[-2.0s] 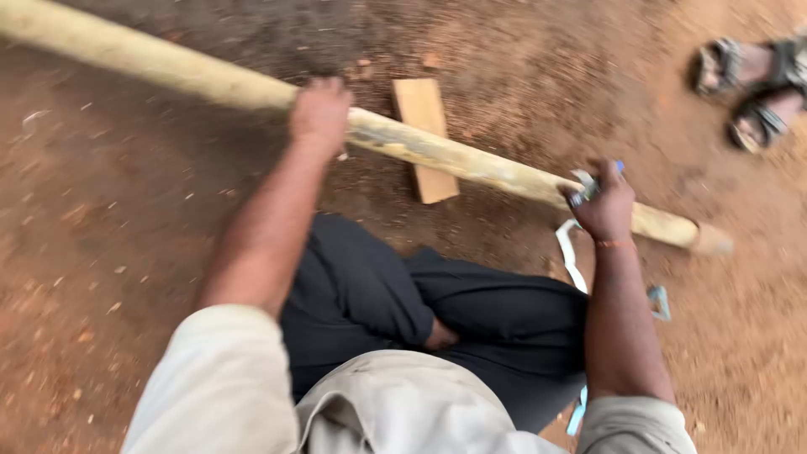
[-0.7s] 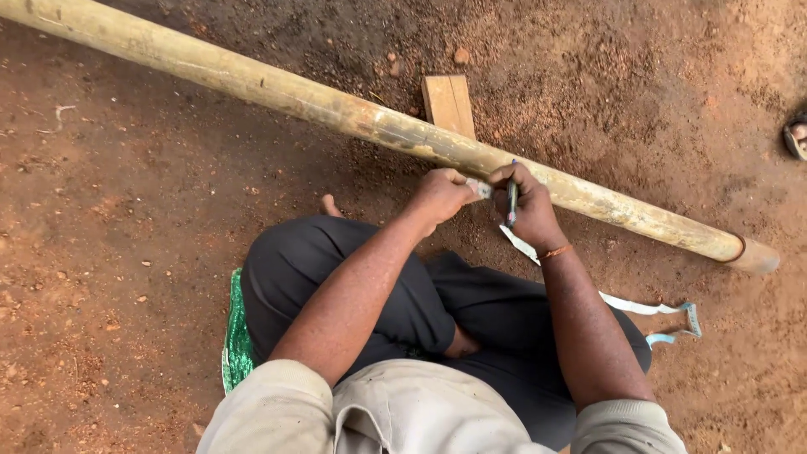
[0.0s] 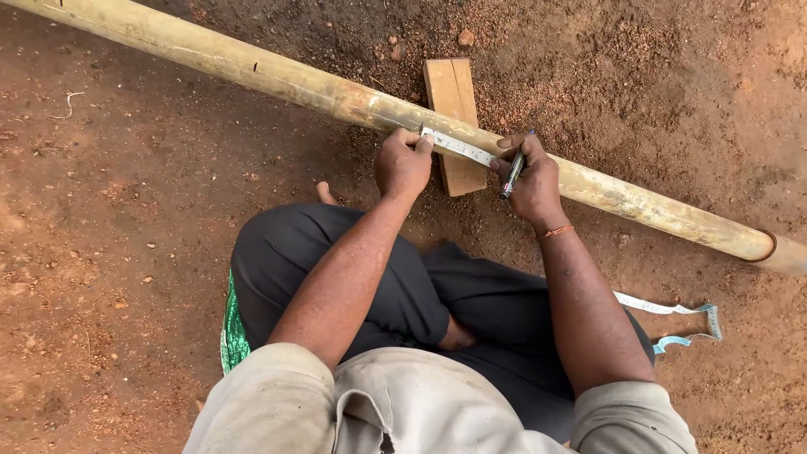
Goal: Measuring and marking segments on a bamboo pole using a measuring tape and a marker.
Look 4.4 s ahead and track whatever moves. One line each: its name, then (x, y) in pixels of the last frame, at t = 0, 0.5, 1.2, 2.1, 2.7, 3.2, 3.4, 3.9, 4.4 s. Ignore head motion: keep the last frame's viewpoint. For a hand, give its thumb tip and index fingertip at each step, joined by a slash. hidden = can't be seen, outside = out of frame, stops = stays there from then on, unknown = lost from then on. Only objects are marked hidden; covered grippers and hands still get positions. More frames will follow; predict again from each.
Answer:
white and blue measuring tape: (477, 154) (477, 153) (406, 98) (383, 145) (475, 193) (460, 180) (459, 182) (459, 182) (456, 194)
black marker with blue tip: (514, 172) (514, 172) (454, 112) (416, 153) (492, 138) (477, 143) (476, 146) (481, 147) (483, 150)
left hand: (431, 138)/(420, 145) (428, 133)/(420, 146) (298, 58)/(285, 54) (353, 112)/(352, 103) (358, 140)/(357, 139) (319, 115)/(313, 107) (303, 94)/(293, 81) (299, 80)/(287, 83) (296, 82)/(284, 87)
right hand: (494, 163)/(502, 150) (495, 164)/(503, 150) (447, 96)/(443, 89) (416, 134)/(401, 132) (505, 97)/(495, 105) (463, 137)/(464, 126) (471, 126)/(469, 124) (464, 141)/(465, 130) (463, 149)/(466, 135)

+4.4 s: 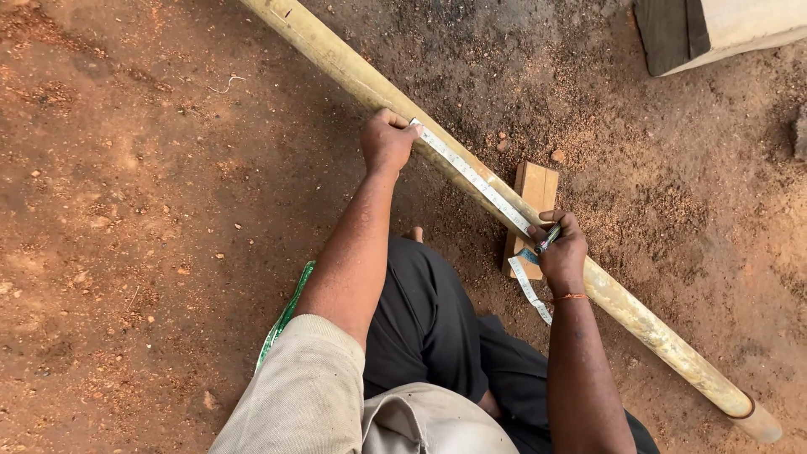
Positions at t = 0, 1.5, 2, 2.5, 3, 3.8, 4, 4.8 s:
white and blue measuring tape: (518, 267) (532, 266) (532, 266) (534, 266) (534, 267) (534, 271) (538, 277) (587, 265)
black marker with blue tip: (550, 238) (542, 231) (541, 229) (543, 228) (546, 228) (549, 232) (554, 237) (621, 285)
left hand: (420, 127)/(408, 128) (406, 134)/(406, 135) (463, 163)/(410, 124) (470, 172)/(420, 124) (464, 180)/(455, 172) (506, 204)/(467, 156) (508, 209)/(474, 155) (507, 205)/(479, 150)
right hand: (532, 231)/(540, 221) (529, 229)/(545, 218) (528, 227)/(545, 217) (530, 225)/(547, 215) (533, 226)/(549, 216) (533, 226)/(549, 216) (538, 229)/(553, 220) (609, 273)/(616, 268)

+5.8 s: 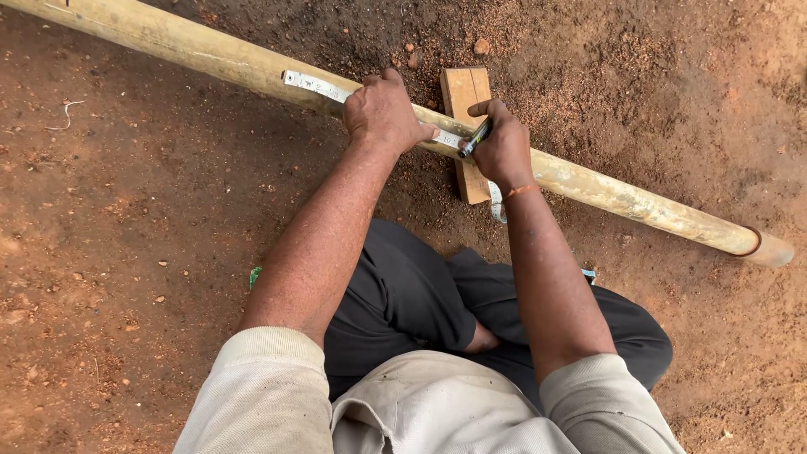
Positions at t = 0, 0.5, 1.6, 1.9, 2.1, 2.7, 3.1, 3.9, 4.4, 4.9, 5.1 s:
white and blue measuring tape: (454, 141) (487, 157) (477, 189) (530, 206) (484, 210) (485, 210) (482, 208) (485, 213) (480, 218) (501, 214) (511, 215)
black marker with blue tip: (478, 136) (510, 126) (510, 135) (489, 139) (492, 128) (488, 119) (503, 129) (495, 132) (474, 137) (604, 185) (601, 184)
left hand: (434, 134)/(378, 82) (435, 137)/(378, 74) (438, 136)/(380, 78) (440, 134)/(384, 81) (436, 134)/(385, 86) (440, 136)/(388, 89) (437, 138)/(390, 94) (444, 220)/(442, 216) (444, 239)/(443, 233) (455, 240)/(436, 226) (448, 236)/(429, 226)
right hand: (463, 144)/(475, 115) (500, 132)/(511, 101) (476, 116)/(475, 102) (464, 122)/(468, 111) (462, 124)/(468, 118) (456, 125)/(459, 122) (478, 122)/(480, 114) (467, 134)/(467, 124) (451, 139)/(453, 132) (584, 176)/(588, 169) (579, 179)/(581, 169)

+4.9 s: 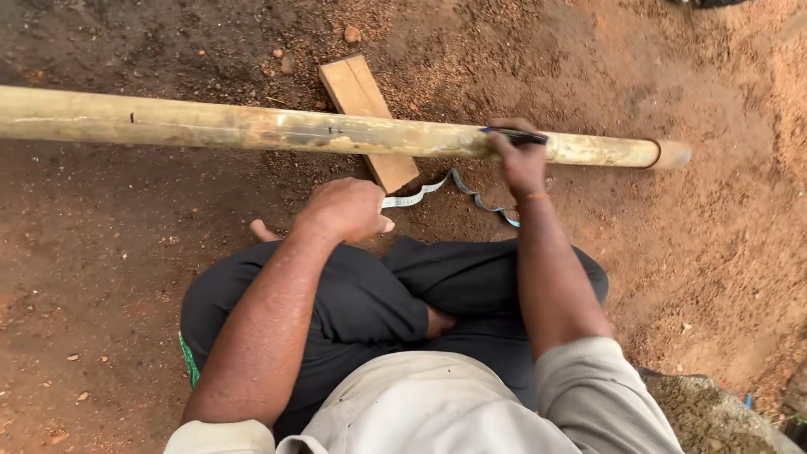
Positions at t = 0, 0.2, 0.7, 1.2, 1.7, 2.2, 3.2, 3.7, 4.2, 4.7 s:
white and blue measuring tape: (426, 190) (437, 188) (416, 216) (472, 123) (449, 223) (447, 254) (436, 229) (497, 190) (487, 152) (442, 150)
black marker with blue tip: (516, 134) (513, 133) (453, 174) (520, 132) (470, 139) (383, 110) (482, 204) (552, 189) (533, 159) (484, 163)
left hand: (390, 229)/(368, 221) (383, 227)/(361, 222) (389, 207)/(378, 201) (338, 113)/(342, 114) (432, 256)/(432, 237) (422, 269)/(424, 254) (418, 238)/(412, 233) (401, 169)/(398, 170) (370, 133)/(371, 130) (323, 129)/(323, 131)
right hand: (495, 130)/(497, 122) (492, 134)/(491, 124) (422, 179)/(424, 167) (495, 116)/(510, 109) (431, 139)/(423, 119) (356, 124)/(352, 116) (448, 204)/(446, 196) (506, 191)/(514, 174) (498, 155)/(506, 142) (463, 152)/(466, 144)

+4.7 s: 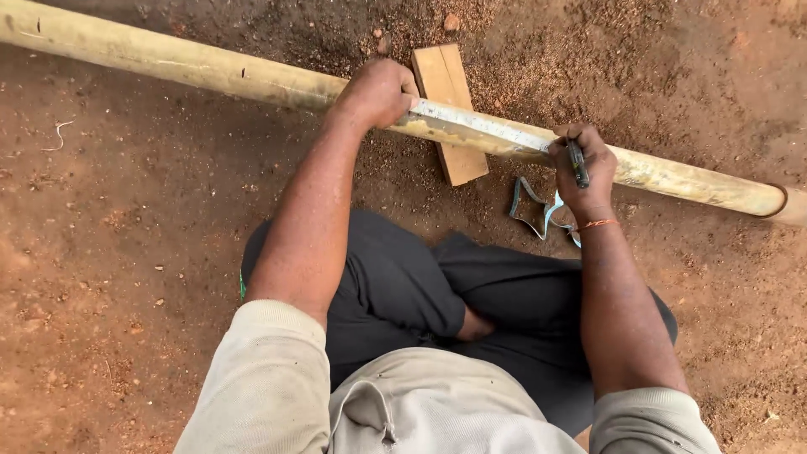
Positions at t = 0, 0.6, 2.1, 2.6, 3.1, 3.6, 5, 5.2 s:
white and blue measuring tape: (530, 140) (537, 135) (543, 125) (545, 119) (546, 110) (554, 115) (551, 118) (554, 122)
black marker with blue tip: (576, 161) (576, 153) (565, 140) (562, 131) (564, 119) (583, 120) (563, 146) (599, 141)
left hand: (411, 105)/(411, 106) (413, 102)/(413, 101) (451, 122)/(463, 97) (460, 120)/(473, 101) (499, 115)/(543, 96) (487, 121)/(540, 101) (477, 134)/(531, 109) (476, 130)/(530, 112)
right hand: (554, 146)/(559, 137) (562, 140)/(563, 127) (558, 134)/(566, 114) (561, 120)/(568, 105) (553, 116)/(561, 94) (565, 120)/(582, 96) (544, 137)/(556, 133) (571, 121)/(584, 114)

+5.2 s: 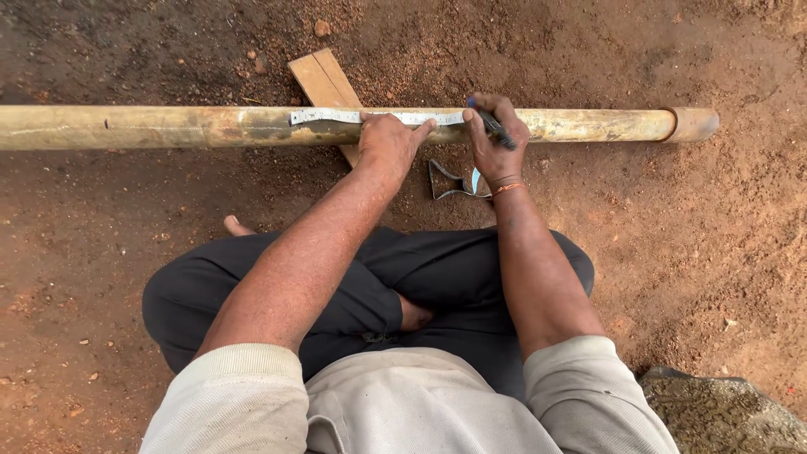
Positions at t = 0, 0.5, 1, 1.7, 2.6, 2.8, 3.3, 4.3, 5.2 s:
white and blue measuring tape: (450, 119) (475, 155) (573, 170) (634, 203) (644, 197) (634, 188) (621, 182) (631, 173) (634, 166)
black marker with blue tip: (493, 125) (506, 128) (671, 139) (699, 162) (707, 163) (692, 160) (696, 159) (677, 143) (677, 137)
left hand: (381, 148)/(426, 116) (411, 124)/(417, 127) (563, 156)/(565, 140) (494, 127)/(490, 126) (502, 129)/(511, 123) (476, 132)/(479, 122) (466, 128)/(462, 128) (446, 125)/(442, 123) (441, 116)/(439, 111)
right hand: (462, 115)/(471, 105) (479, 119)/(479, 105) (618, 126)/(635, 113) (648, 174)/(665, 144) (657, 159)/(670, 148) (648, 165)/(656, 145) (653, 160)/(665, 145) (667, 143)/(667, 140) (669, 137)/(670, 137)

